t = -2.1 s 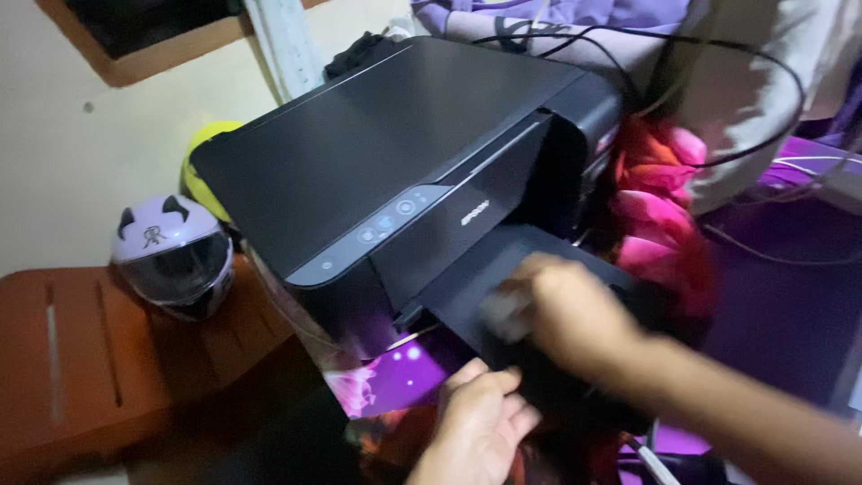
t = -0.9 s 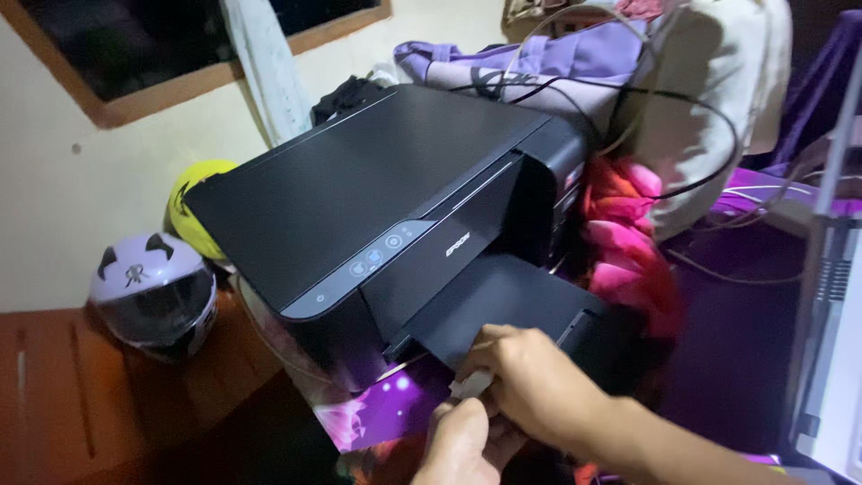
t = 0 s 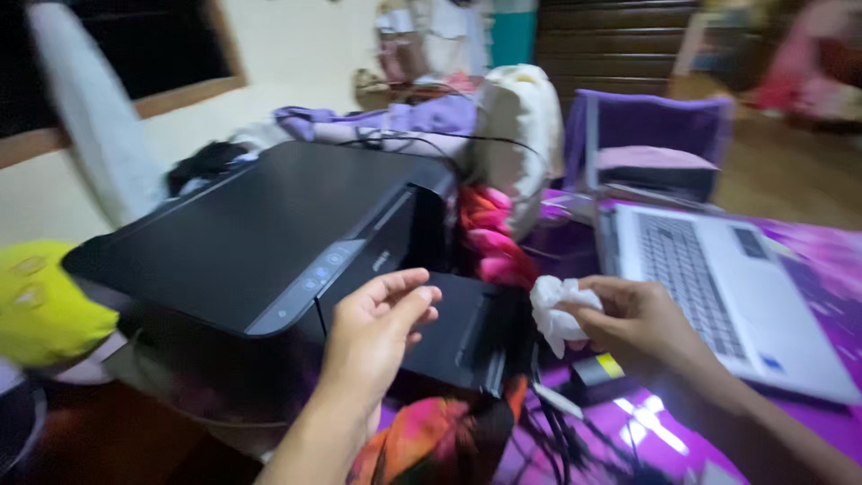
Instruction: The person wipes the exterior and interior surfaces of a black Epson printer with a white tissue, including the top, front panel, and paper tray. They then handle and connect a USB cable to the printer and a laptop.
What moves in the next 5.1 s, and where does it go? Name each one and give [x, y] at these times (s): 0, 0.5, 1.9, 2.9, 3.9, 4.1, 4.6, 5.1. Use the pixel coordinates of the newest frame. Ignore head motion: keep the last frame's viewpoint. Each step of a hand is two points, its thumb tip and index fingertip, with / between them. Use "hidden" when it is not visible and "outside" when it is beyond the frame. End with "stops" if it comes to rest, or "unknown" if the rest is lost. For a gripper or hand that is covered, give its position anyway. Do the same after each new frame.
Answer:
crumpled white tissue: [559, 310] outside outside [464, 336] hidden hidden hidden hidden
beige USB cable: [471, 105] [471, 105] [471, 105] [471, 105] [471, 105] [456, 90] [457, 90] [496, 27]
black power cord: [505, 141] [505, 141] [505, 141] [505, 141] [505, 141] [429, 134] [424, 136] [333, 64]
left hand: [429, 294]/[429, 279] [613, 458]/[621, 429] outside [218, 241]/[236, 230] [376, 140]/[367, 116] [389, 152]/[382, 131] [381, 143]/[371, 134] outside
right hand: [570, 313]/[557, 303] outside outside [467, 328]/[472, 334] [413, 146]/[413, 147] [420, 144]/[419, 144] [444, 148]/[441, 147] [459, 116]/[478, 111]

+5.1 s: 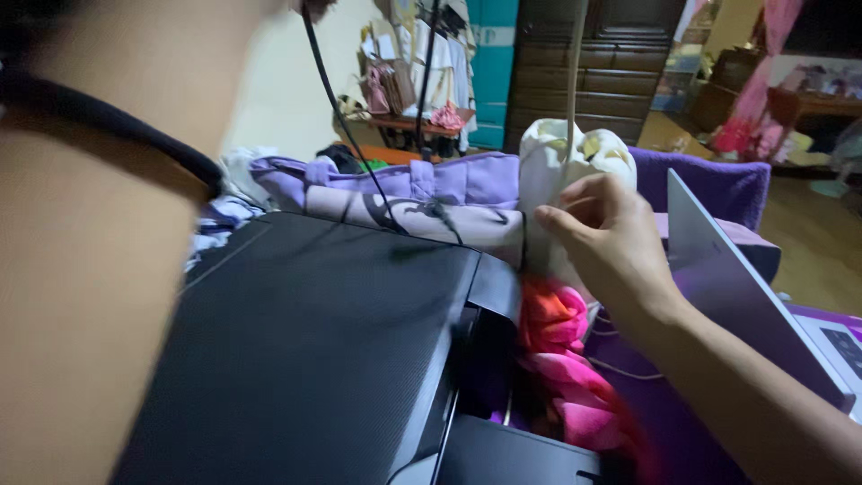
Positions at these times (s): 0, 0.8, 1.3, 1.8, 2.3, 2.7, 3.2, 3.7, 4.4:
beige USB cable: [574, 81] [294, 210] [406, 442] outside outside [583, 455] [569, 327] [486, 423] [407, 442]
black power cord: [343, 121] [230, 359] outside [336, 378] [366, 460] outside outside [446, 226] outside
left hand: [383, 28]/[392, 12] [189, 416]/[209, 353] [208, 358]/[208, 404] [175, 425]/[194, 346] [253, 375]/[292, 365] [446, 385]/[473, 412] [441, 389]/[469, 423] [285, 269]/[354, 312] [362, 312]/[404, 311]
right hand: [543, 213]/[564, 203] [446, 299]/[434, 298] [426, 307]/[386, 261] [432, 246]/[434, 247] [609, 220]/[528, 217] [546, 409]/[523, 398] [513, 332]/[493, 360] [615, 272]/[587, 268] [473, 211]/[402, 256]

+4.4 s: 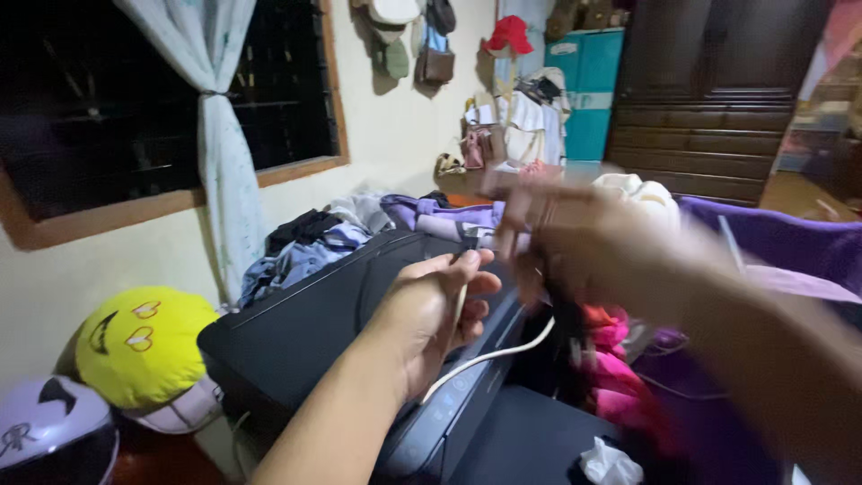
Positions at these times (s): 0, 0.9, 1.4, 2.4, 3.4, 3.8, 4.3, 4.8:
beige USB cable: [485, 357] [685, 415] outside [362, 348] [363, 195] [324, 161] [312, 205] hidden
black power cord: [566, 317] [476, 457] [653, 460] [517, 345] [482, 351] [469, 367] [463, 359] [447, 359]
left hand: [474, 259]/[493, 266] outside [723, 419]/[744, 431] [394, 211]/[406, 219] [314, 107]/[344, 109] [265, 113]/[282, 116] [307, 158]/[311, 160] [405, 241]/[401, 234]
right hand: [523, 206]/[495, 231] outside outside [807, 475]/outside [470, 228]/[480, 210] [442, 249]/[446, 222] [440, 251]/[430, 239] [448, 260]/[444, 242]

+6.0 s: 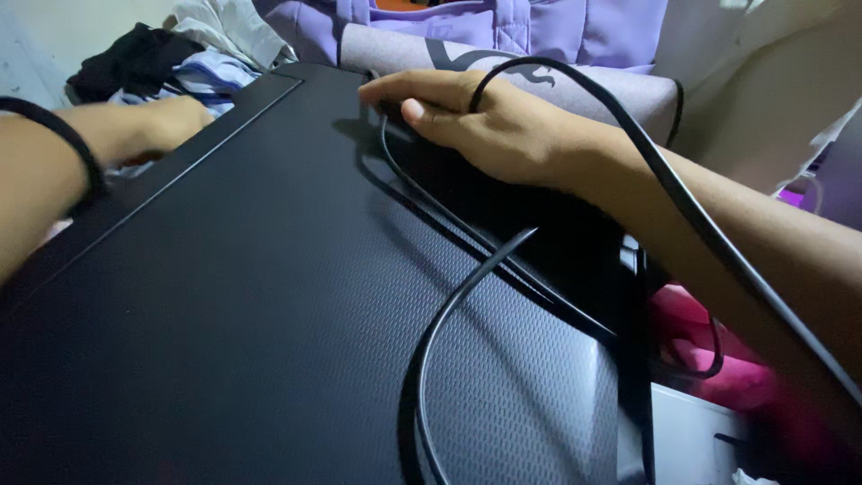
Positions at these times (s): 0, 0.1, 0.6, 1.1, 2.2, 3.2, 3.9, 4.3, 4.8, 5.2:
beige USB cable: hidden hidden hidden [78, 175] outside [420, 120] [192, 183] [59, 309] [160, 200] [303, 348]
black power cord: [444, 307] [444, 310] [424, 298] [407, 362] [533, 452] outside hidden hidden outside [649, 440]
left hand: [216, 147]/[210, 149] [219, 147]/[210, 144] [207, 117]/[187, 112] [75, 118]/[36, 106] unknown
right hand: [403, 114]/[365, 102] [399, 109]/[364, 97] [463, 90]/[503, 111] [469, 40]/[429, 67] [724, 224]/[700, 212] outside outside/[687, 365] [601, 135]/[532, 203] [624, 152]/[560, 190] [712, 25]/[599, 98]

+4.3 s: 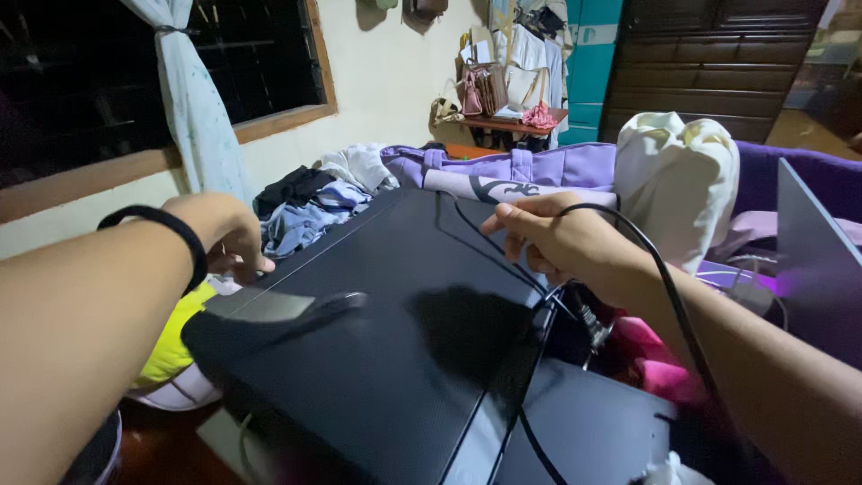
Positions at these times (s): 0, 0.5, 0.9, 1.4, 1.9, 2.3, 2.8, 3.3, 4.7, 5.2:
crumpled white tissue: [673, 473] [673, 473] [673, 473] [673, 473] [673, 473] [673, 473] [673, 473] outside outside outside
beige USB cable: [263, 307] [315, 261] [384, 332] [553, 331] [625, 411] [508, 392] [709, 390] [841, 466] outside outside
black power cord: [640, 240] [664, 252] [525, 328] [573, 356] [622, 434] outside outside outside stops
left hand: [267, 253]/[248, 257] [368, 178]/[373, 167] [574, 225]/[559, 241] [506, 202]/[498, 200] [650, 297]/[624, 296] outside [733, 435]/[733, 455] outside outside/[703, 473] outside
right hand: [501, 211]/[490, 237] [536, 226]/[519, 246] [589, 180]/[550, 211] [674, 242]/[661, 253] [760, 362]/[751, 349] [792, 421]/[762, 394] outside/[847, 478] outside outside outside

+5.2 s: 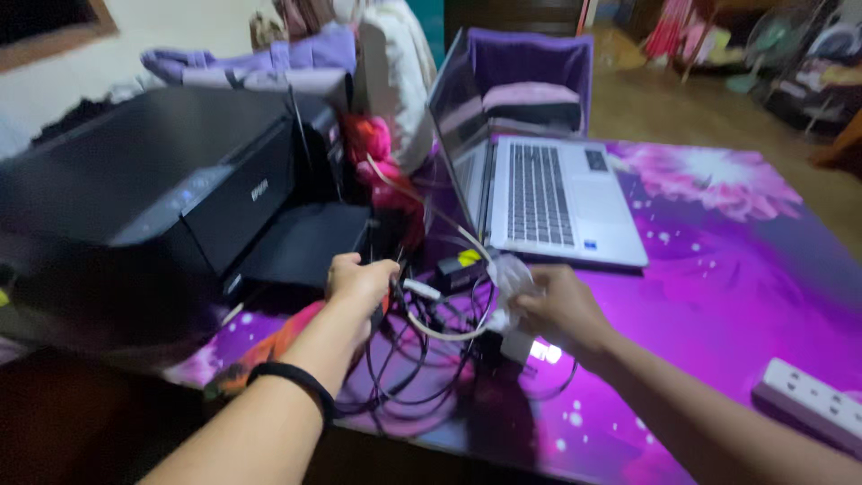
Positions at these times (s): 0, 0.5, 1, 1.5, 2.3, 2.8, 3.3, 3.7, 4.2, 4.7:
crumpled white tissue: [509, 286] [528, 293] [546, 301] hidden hidden hidden hidden hidden hidden hidden
black power cord: [404, 377] [386, 388] [402, 359] [384, 282] [473, 313] [426, 278] stops
black printer output tray: [310, 245] [310, 245] [310, 245] [298, 251] [314, 253] [306, 251] [293, 247] [282, 253] [272, 250] [277, 240]
left hand: [392, 270]/[357, 255] [380, 301]/[371, 318] [406, 326]/[408, 328] [350, 304]/[359, 307] [334, 300]/[344, 303] [331, 304]/[363, 308] [329, 292]/[348, 300] [278, 293]/[293, 299] [267, 288]/[281, 292] [293, 278]/[285, 290]
right hand: [515, 304]/[509, 297] [487, 289]/[478, 261] [387, 289]/[391, 266] [401, 253]/[373, 261] [443, 252]/[429, 235] [385, 235]/[376, 217] [361, 203]/[340, 206] [337, 159]/[333, 184] [330, 146]/[326, 176] [347, 144]/[338, 178]

